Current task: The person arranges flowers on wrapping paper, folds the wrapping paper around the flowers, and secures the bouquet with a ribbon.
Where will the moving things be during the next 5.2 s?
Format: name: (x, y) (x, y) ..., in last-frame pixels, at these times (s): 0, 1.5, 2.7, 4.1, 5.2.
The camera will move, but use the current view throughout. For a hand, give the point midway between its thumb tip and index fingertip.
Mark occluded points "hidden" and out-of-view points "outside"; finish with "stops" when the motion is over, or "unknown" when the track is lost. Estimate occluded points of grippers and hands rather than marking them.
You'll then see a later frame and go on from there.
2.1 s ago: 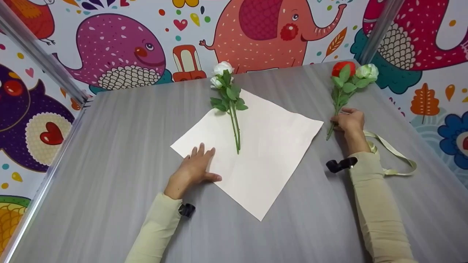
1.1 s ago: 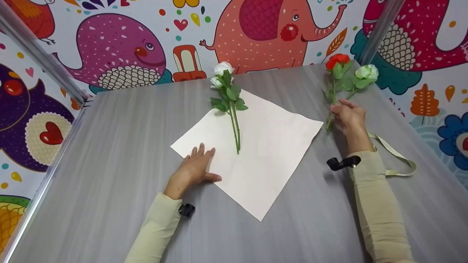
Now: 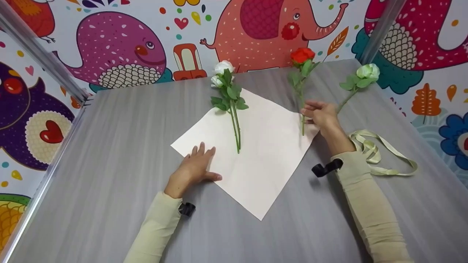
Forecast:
red rose: (300, 84) (247, 88) (235, 97) (239, 102) (239, 103)
right hand: (304, 109) (254, 114) (240, 121) (242, 127) (256, 113)

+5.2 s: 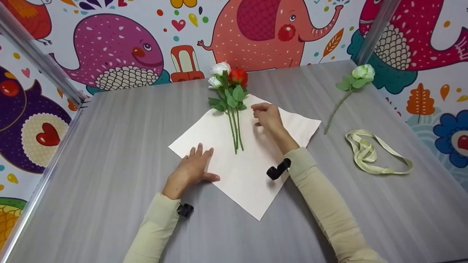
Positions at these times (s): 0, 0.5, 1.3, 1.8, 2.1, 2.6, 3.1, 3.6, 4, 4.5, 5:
pale green rose: (348, 94) (348, 94) (348, 94) (348, 94) (348, 94) (349, 94) (346, 94) (328, 88) (315, 83) (299, 84) (277, 88)
right hand: (254, 114) (276, 106) (313, 106) (327, 112) (333, 115) (332, 123) (330, 123) (324, 117) (314, 113) (299, 113) (280, 118)

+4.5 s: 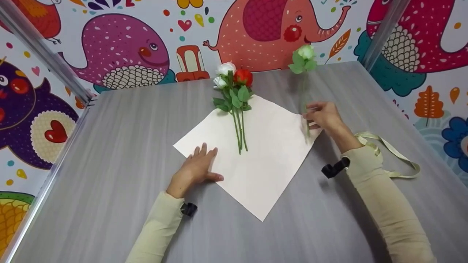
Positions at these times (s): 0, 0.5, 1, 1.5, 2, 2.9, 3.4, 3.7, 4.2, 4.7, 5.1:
pale green rose: (304, 85) (282, 89) (266, 91) (253, 94) (248, 97) (252, 102) (246, 100) (250, 102) stops
right hand: (304, 115) (285, 119) (268, 122) (255, 124) (247, 128) (248, 128) (247, 134) (246, 132) (253, 132) (256, 148) (271, 167)

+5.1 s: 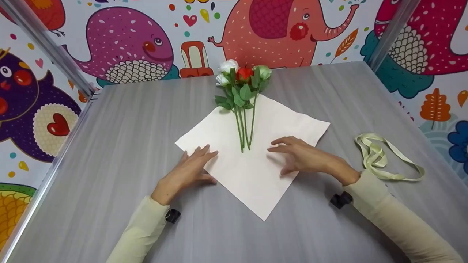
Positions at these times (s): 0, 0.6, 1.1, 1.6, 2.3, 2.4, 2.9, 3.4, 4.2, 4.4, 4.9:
cream and pink wrapping paper: (254, 148) (254, 148) (254, 148) (254, 147) (254, 135) stops
left hand: (215, 170) (208, 168) (206, 167) (207, 169) (207, 158) (207, 155) (226, 143) (237, 146) (207, 145) (199, 145) (198, 146)
right hand: (274, 166) (292, 169) (296, 166) (297, 164) (298, 144) (296, 140) (269, 135) (241, 141) (245, 144) (255, 142) (298, 138)

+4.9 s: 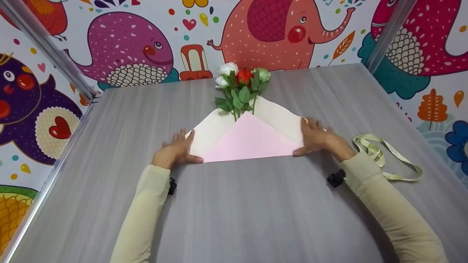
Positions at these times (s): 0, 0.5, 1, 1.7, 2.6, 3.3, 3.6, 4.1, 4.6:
cream and pink wrapping paper: (251, 136) (251, 136) (251, 135) (251, 136) (251, 135) (252, 134) (254, 134) (261, 132) (261, 132)
left hand: (197, 148) (197, 147) (197, 147) (198, 148) (174, 112) (195, 132) (198, 121) (233, 123) (255, 152)
right hand: (297, 139) (300, 139) (266, 136) (243, 149) stops

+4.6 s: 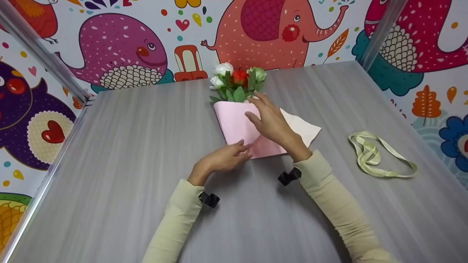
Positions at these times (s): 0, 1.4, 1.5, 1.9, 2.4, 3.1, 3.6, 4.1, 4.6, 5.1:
left hand: (251, 152) (226, 136) (227, 135) (227, 139) (224, 135) (224, 132) (225, 132) (226, 131) (225, 132) (250, 138)
right hand: (246, 111) (236, 145) (235, 145) (227, 150) unknown

